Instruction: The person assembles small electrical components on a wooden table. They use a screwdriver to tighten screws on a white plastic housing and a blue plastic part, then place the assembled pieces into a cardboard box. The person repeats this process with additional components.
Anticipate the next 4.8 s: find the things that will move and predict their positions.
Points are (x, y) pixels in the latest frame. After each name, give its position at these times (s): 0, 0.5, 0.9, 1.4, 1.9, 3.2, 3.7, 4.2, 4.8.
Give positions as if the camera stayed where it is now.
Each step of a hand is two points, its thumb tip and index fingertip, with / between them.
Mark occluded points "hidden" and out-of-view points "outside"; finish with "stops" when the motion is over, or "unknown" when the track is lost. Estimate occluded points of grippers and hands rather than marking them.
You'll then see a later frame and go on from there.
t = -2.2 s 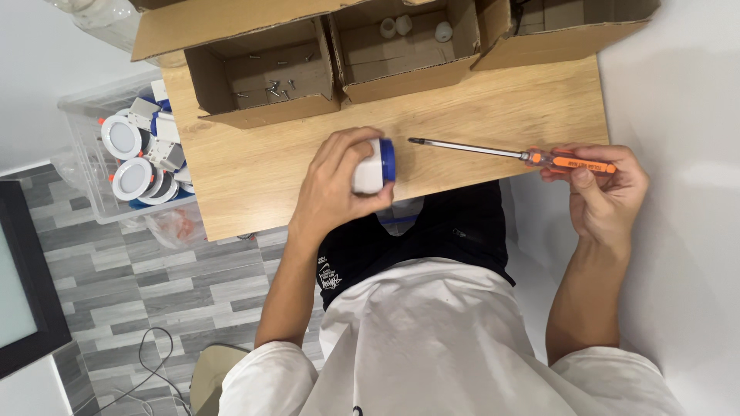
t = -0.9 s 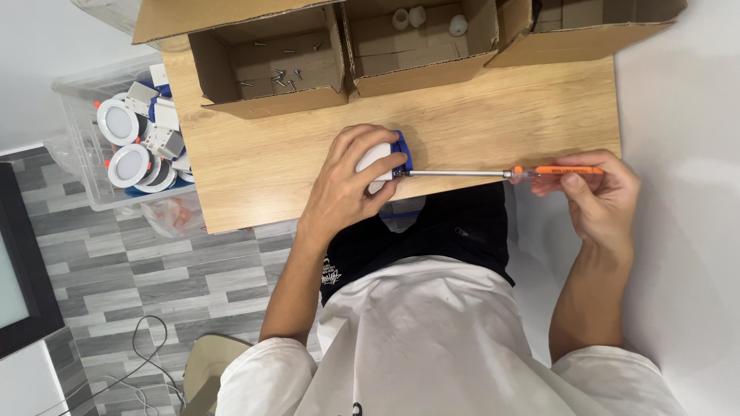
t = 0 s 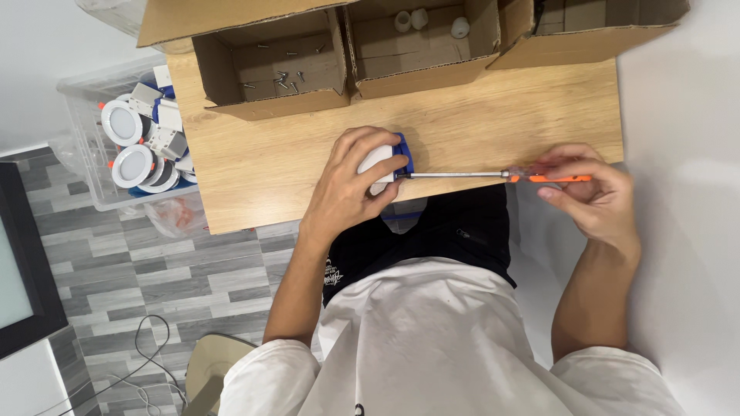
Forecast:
right hand: (543, 190)/(549, 178) (550, 181)/(555, 168) (555, 170)/(547, 152) (545, 185)/(565, 163) (552, 172)/(558, 158) (548, 173)/(553, 161) (550, 170)/(549, 154) (546, 182)/(562, 161) (557, 178)/(566, 162)

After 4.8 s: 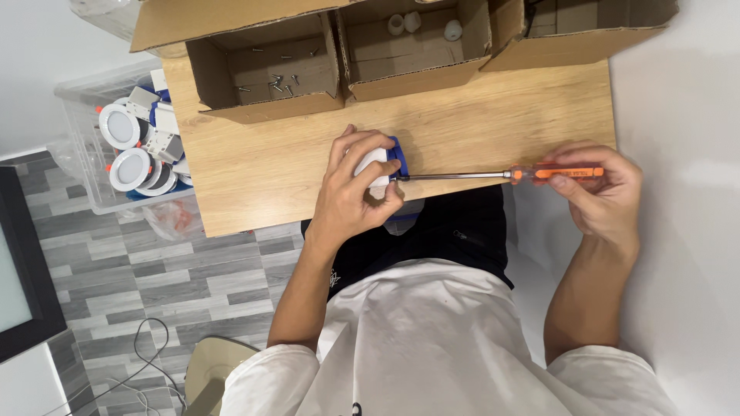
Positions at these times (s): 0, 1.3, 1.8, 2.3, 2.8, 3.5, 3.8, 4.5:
orange-handled screwdriver: (508, 174) (526, 169) (496, 138) (490, 124) stops
blue and black lidded socket: (398, 158) (395, 160) (395, 160) (399, 160) (388, 162) (377, 215) (383, 222) (339, 207)
left hand: (391, 179)/(396, 171) (359, 167)/(360, 167) (310, 104)/(288, 111) (415, 192)/(401, 134) (411, 189)/(397, 139) (358, 239)/(374, 195) (352, 230)/(380, 196) (325, 237)/(339, 185)
right hand: (551, 179)/(561, 163) (577, 173)/(581, 167) (524, 156)/(538, 146) (517, 139)/(518, 141) (469, 166)/(478, 160) (414, 214)/(414, 195) (414, 208)/(404, 196) (417, 201)/(412, 192)

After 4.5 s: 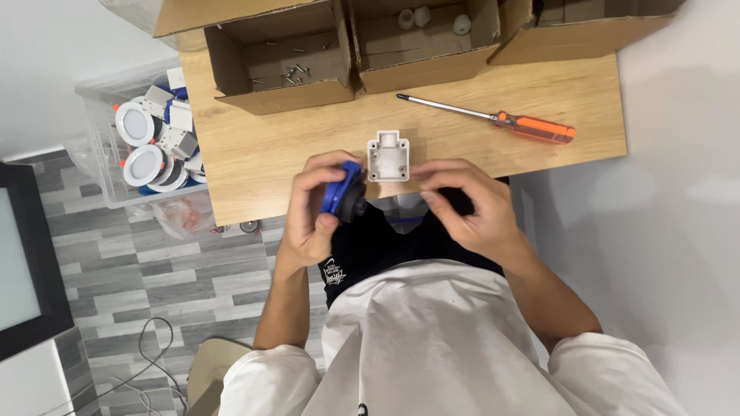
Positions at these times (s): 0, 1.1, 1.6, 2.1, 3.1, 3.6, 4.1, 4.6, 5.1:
orange-handled screwdriver: (489, 117) (489, 117) (490, 118) (492, 109) outside outside outside outside outside
blue and black lidded socket: (346, 193) (292, 49) outside outside outside outside outside outside outside
thin black gasket: (412, 196) (633, 3) outside outside hidden hidden hidden hidden hidden
left hand: (331, 220)/(346, 172) (209, 90)/(241, 20) unknown
right hand: (421, 191)/(417, 181) (660, 14)/(658, 5) (489, 116)/(496, 104) (476, 109)/(474, 101) outside outside outside outside outside

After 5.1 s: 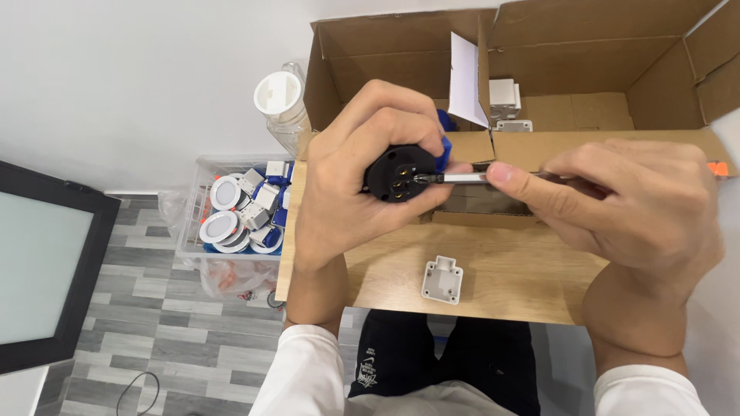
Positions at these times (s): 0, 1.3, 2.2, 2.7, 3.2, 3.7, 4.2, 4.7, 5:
orange-handled screwdriver: (561, 178) (554, 221) (554, 192) (536, 208) (593, 197) (566, 179) (535, 181) (535, 165) (545, 173)
blue and black lidded socket: (406, 169) (410, 198) (404, 172) (416, 187) (390, 145) (434, 123) (468, 132) (468, 134) (480, 143)
left hand: (458, 167)/(436, 149) (463, 197)/(445, 195) (465, 164)/(430, 153) (467, 174)/(443, 171) (457, 155)/(414, 120) (434, 147)/(448, 90) (441, 98)/(500, 86) (434, 97)/(502, 80) (441, 107)/(510, 91)
right hand: (535, 155)/(497, 173) (529, 197)/(484, 206) (547, 149)/(482, 178) (519, 198)/(484, 193) (543, 189)/(519, 164) (523, 171)/(524, 135) (455, 173)/(502, 113) (447, 158)/(498, 100) (470, 170)/(505, 109)

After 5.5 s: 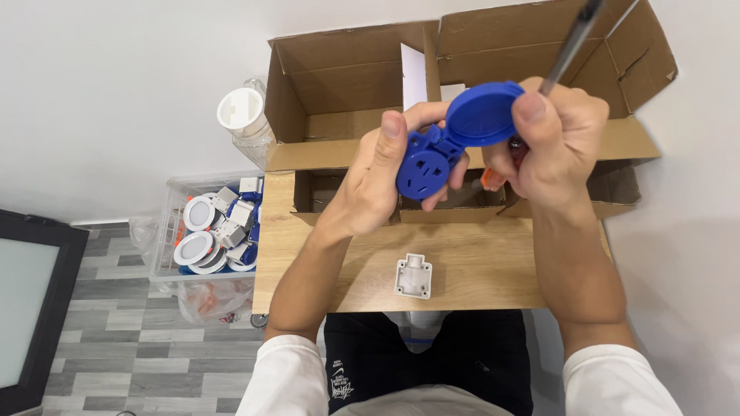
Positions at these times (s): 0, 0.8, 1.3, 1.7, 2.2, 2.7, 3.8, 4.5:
orange-handled screwdriver: (538, 98) (509, 131) (497, 153) (492, 150) (499, 131) (499, 130) (496, 117) (432, 244)
blue and black lidded socket: (431, 159) (424, 150) (418, 152) (418, 145) (412, 120) (415, 118) (410, 97) (361, 98)
left hand: (390, 118)/(474, 117) (384, 111)/(462, 84) (365, 115)/(456, 82) (393, 128)/(442, 80) (430, 147)/(415, 70) (444, 142)/(426, 84) (420, 129)/(399, 52) (364, 116)/(371, 79)
right hand: (526, 98)/(503, 140) (477, 165)/(451, 103) (415, 180)/(445, 107) (413, 167)/(437, 105) (446, 135)/(445, 83) (444, 125)/(446, 86) (433, 121)/(442, 78) (397, 258)/(428, 244)

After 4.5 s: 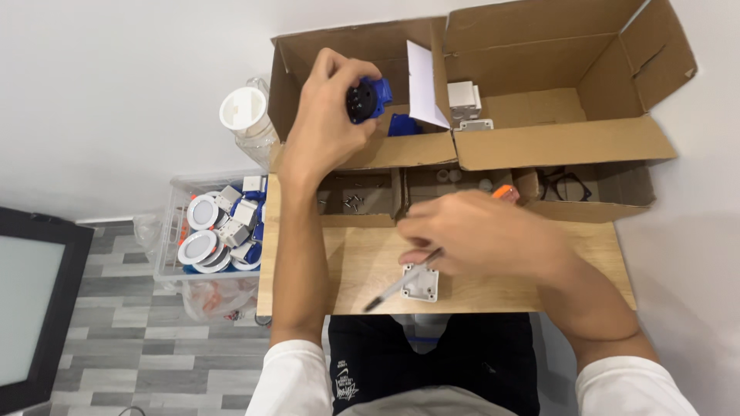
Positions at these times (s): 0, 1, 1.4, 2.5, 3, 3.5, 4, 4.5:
orange-handled screwdriver: (439, 251) (479, 220) (571, 201) (536, 238) (535, 199) (562, 217) (507, 246) (546, 216)
white plastic housing: (421, 283) (419, 217) (491, 173) (452, 177) (466, 162) (471, 186) (435, 180) (455, 160)
left hand: (370, 118)/(378, 80) (419, 99)/(410, 85) (465, 223)/(468, 102) (399, 157)/(449, 99) (452, 210)/(446, 157) (430, 237)/(446, 101) (370, 173)/(449, 110) (435, 214)/(416, 74)
right hand: (404, 265)/(436, 251) (441, 246)/(407, 191) (485, 194)/(496, 159) (444, 214)/(479, 156) (501, 233)/(502, 73) (442, 216)/(505, 117) (470, 181)/(418, 211) (476, 204)/(502, 171)

